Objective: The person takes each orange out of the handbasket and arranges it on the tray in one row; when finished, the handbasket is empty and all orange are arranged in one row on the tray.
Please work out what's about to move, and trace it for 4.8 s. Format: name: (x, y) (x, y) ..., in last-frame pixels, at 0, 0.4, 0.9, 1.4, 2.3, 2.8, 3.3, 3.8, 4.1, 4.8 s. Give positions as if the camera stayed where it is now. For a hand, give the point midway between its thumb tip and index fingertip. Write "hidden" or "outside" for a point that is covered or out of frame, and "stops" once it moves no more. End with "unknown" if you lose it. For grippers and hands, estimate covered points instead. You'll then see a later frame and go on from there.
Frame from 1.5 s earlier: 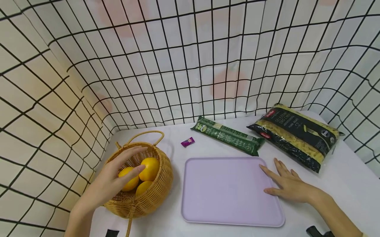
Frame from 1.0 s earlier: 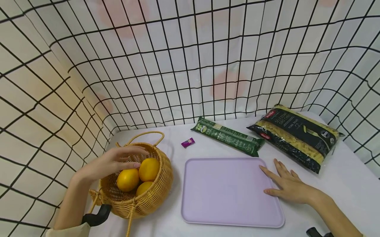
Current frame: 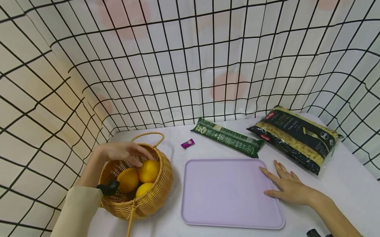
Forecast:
orange: (149, 171) (149, 171) (147, 172) (147, 171) (146, 172) (138, 166) (129, 160) (147, 160) (171, 158) (199, 165)
left hand: (151, 162) (154, 167) (152, 168) (152, 168) (152, 169) (146, 161) (134, 154) (151, 155) (175, 156) (202, 161)

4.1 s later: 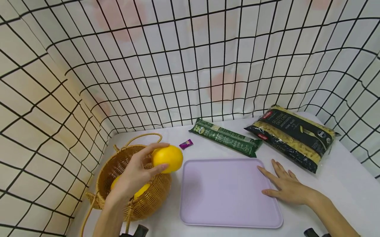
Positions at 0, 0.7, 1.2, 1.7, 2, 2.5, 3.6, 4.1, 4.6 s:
orange: (167, 159) (196, 165) (194, 165) stops
left hand: (171, 156) (200, 161) (198, 160) (198, 161) (198, 161) (197, 160) (193, 161) (151, 149) (134, 151)

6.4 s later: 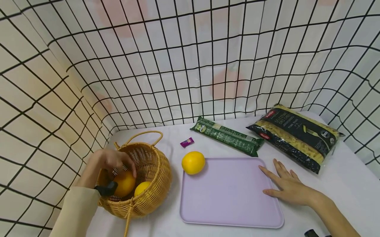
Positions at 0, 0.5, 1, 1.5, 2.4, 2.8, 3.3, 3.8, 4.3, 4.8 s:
orange: (124, 184) (128, 183) (133, 176) (139, 172) (138, 167) (132, 156) (169, 146) (206, 156) (219, 161) (224, 164)
left hand: (132, 177) (139, 177) (143, 172) (149, 168) (150, 164) (143, 151) (177, 141) (216, 150) (229, 155) (233, 158)

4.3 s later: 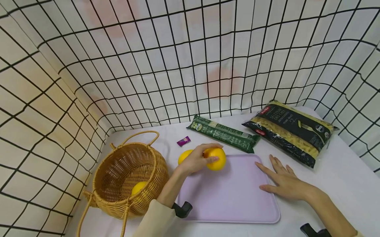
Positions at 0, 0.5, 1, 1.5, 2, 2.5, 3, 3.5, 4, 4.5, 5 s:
left hand: (224, 152) (229, 155) (225, 154) (222, 154) (222, 153) (220, 154) (187, 154) (148, 161) (140, 167) (145, 178) (150, 183)

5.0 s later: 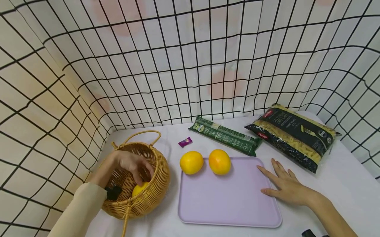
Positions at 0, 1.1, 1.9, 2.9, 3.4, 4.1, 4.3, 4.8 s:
orange: (140, 189) (140, 189) (139, 188) (134, 187) (134, 186) (126, 161) (121, 151) (162, 145)
left hand: (151, 183) (150, 180) (150, 182) (146, 183) (147, 183) (133, 153) (125, 142) (166, 138)

